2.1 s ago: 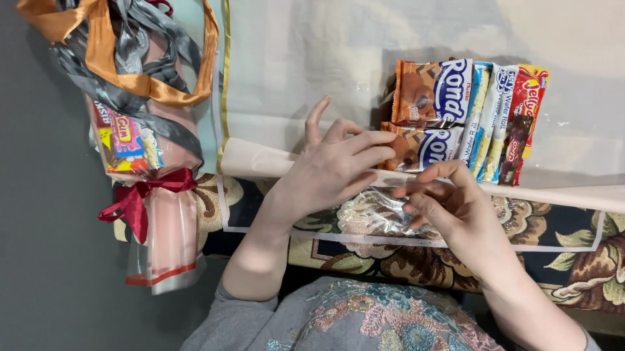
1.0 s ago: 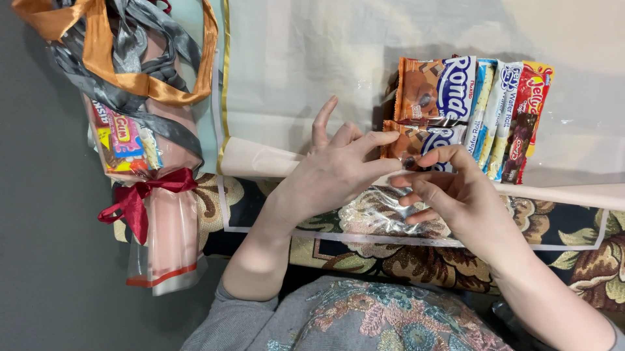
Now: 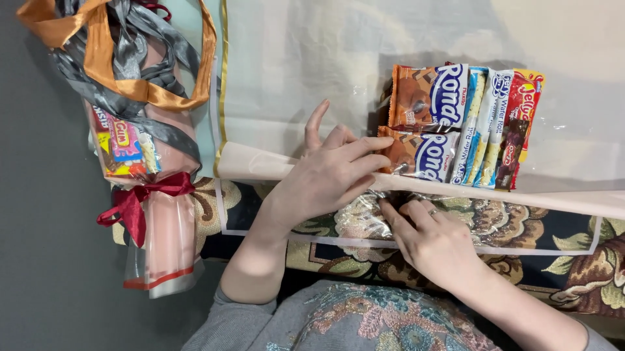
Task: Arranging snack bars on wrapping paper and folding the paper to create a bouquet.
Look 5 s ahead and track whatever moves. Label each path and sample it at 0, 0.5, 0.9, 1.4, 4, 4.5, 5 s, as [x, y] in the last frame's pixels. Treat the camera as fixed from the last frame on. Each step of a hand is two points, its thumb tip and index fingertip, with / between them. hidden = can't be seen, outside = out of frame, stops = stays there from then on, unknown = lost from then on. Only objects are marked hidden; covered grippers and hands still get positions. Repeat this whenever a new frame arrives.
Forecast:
left hand: [378, 180]/[388, 164] [387, 114]/[402, 101] [421, 113]/[416, 87] [422, 132]/[418, 82] [411, 135]/[437, 106] [413, 136]/[439, 105] [418, 133]/[435, 107]
right hand: [397, 218]/[384, 199] [481, 116]/[482, 75] [453, 117]/[456, 64] [445, 142]/[454, 96] unknown

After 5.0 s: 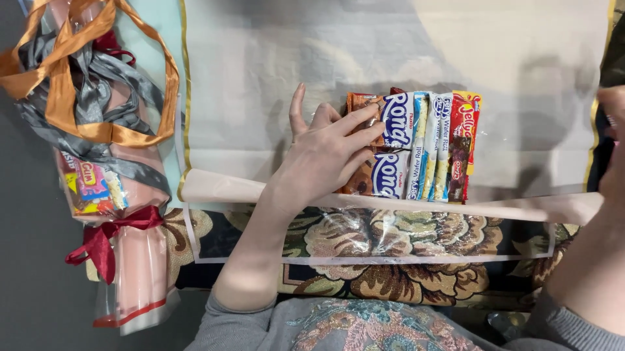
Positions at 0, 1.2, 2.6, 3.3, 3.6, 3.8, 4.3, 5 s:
strip of clear tape: hidden [379, 151] [380, 150] [382, 134] [385, 126] [382, 130] [393, 112] [397, 109]
left hand: [372, 153]/[384, 129] [378, 161]/[376, 98] [378, 161]/[374, 104] [377, 165]/[376, 111] [378, 165]/[378, 121] [374, 168]/[377, 119] [385, 163]/[380, 133] [389, 164]/[389, 116]
right hand: [583, 99]/[576, 102] [400, 147]/[383, 154] [410, 160]/[387, 155] [388, 137]/[389, 130] [395, 135]/[394, 123] [380, 136]/[388, 127] [426, 113]/[413, 94] [396, 142]/[407, 91]

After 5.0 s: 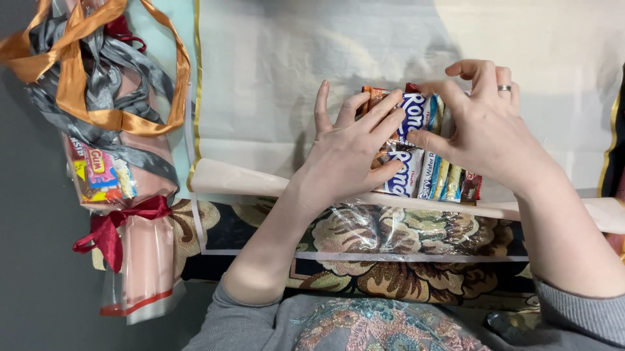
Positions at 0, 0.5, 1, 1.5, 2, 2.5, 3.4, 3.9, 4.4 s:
bundle of snack bars: [425, 143] [424, 144] [423, 145] [425, 145] [427, 147] [425, 146] [420, 136] [465, 110] [446, 55]
pale pink gold-edged wrapping paper: [410, 99] [410, 99] [410, 99] [410, 99] [410, 99] [410, 99] [397, 109] [456, 64] [456, 133]
left hand: [402, 162]/[404, 112] [402, 163]/[403, 113] [403, 165]/[403, 114] [403, 165]/[404, 113] [404, 166]/[404, 114] [410, 187]/[409, 152] [377, 206]/[372, 190] [382, 192]/[377, 160] outside
right hand: [410, 139]/[424, 88] [417, 98]/[406, 99] [429, 84]/[410, 91] [514, 57]/[485, 61] [511, 108]/[484, 127] [478, 16]/outside [516, 18]/[508, 5] unknown

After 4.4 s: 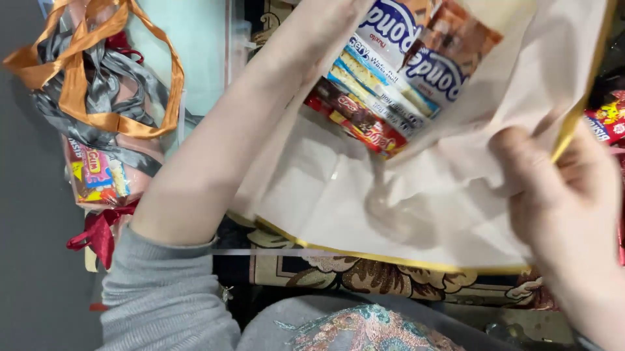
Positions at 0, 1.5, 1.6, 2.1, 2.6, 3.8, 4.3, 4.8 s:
bundle of snack bars: [402, 70] [373, 106] stops
pale pink gold-edged wrapping paper: [415, 137] [399, 168] stops
left hand: outside [335, 187]/[340, 185] [370, 189]/[375, 175] [397, 193]/[391, 153] [395, 187]/[386, 154] [333, 134]/[334, 128] [346, 145]/[355, 142] [345, 148]/[357, 144]
right hand: [504, 135]/[508, 111] [485, 140]/[499, 120] [496, 113]/[489, 104] [499, 108]/[489, 99] [422, 147]/[420, 136] stops

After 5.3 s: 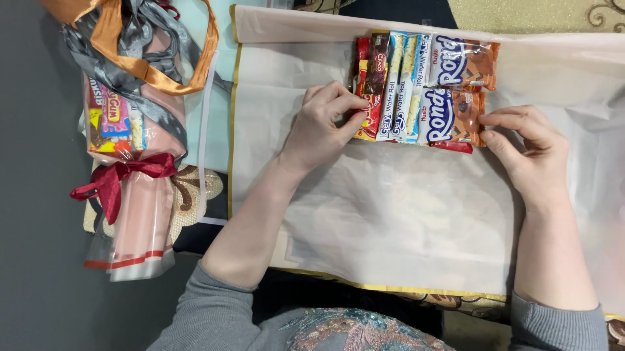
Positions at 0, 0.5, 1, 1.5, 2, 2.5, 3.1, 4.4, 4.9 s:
strip of clear tape: hidden hidden hidden hidden hidden outside outside [539, 128] [422, 118]
left hand: [363, 112]/[366, 110] [363, 110]/[363, 108] [362, 109]/[363, 104] [363, 115]/[366, 106] [367, 138]/[371, 131] [622, 135]/outside outside [533, 29]/outside [323, 92]/[321, 91]
right hand: [482, 133]/[485, 122] [519, 73]/[513, 69] [449, 23]/[435, 14] outside outside outside [589, 240]/[588, 244] [562, 214]/[565, 216] [522, 126]/[522, 126]

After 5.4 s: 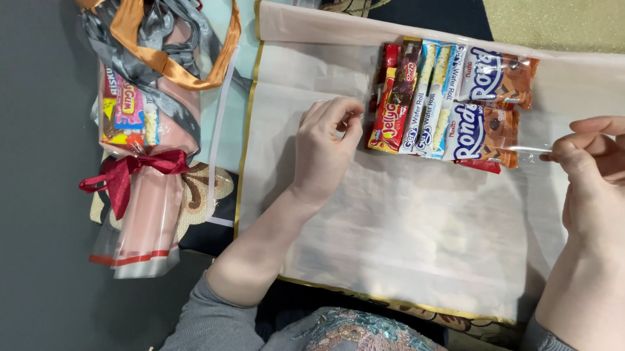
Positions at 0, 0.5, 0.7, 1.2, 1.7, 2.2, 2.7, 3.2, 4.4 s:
strip of clear tape: [454, 135] [453, 138] [452, 138] [450, 139] [451, 140] [442, 139] stops
left hand: [349, 119]/[360, 117] [356, 127]/[365, 128] [359, 129]/[367, 130] [364, 123]/[365, 124] [405, 144]/[428, 146] [407, 146]/[427, 144] [410, 147]/[428, 143] [413, 149]/[429, 142] [408, 142]/[415, 133]
right hand: [566, 147]/[580, 127] [551, 146]/[565, 136] [548, 148]/[559, 137] [542, 147]/[552, 140] [540, 146]/[547, 141] [521, 161]/[518, 155] [516, 165]/[509, 160] [502, 165]/[505, 161] [502, 173]/[500, 167]

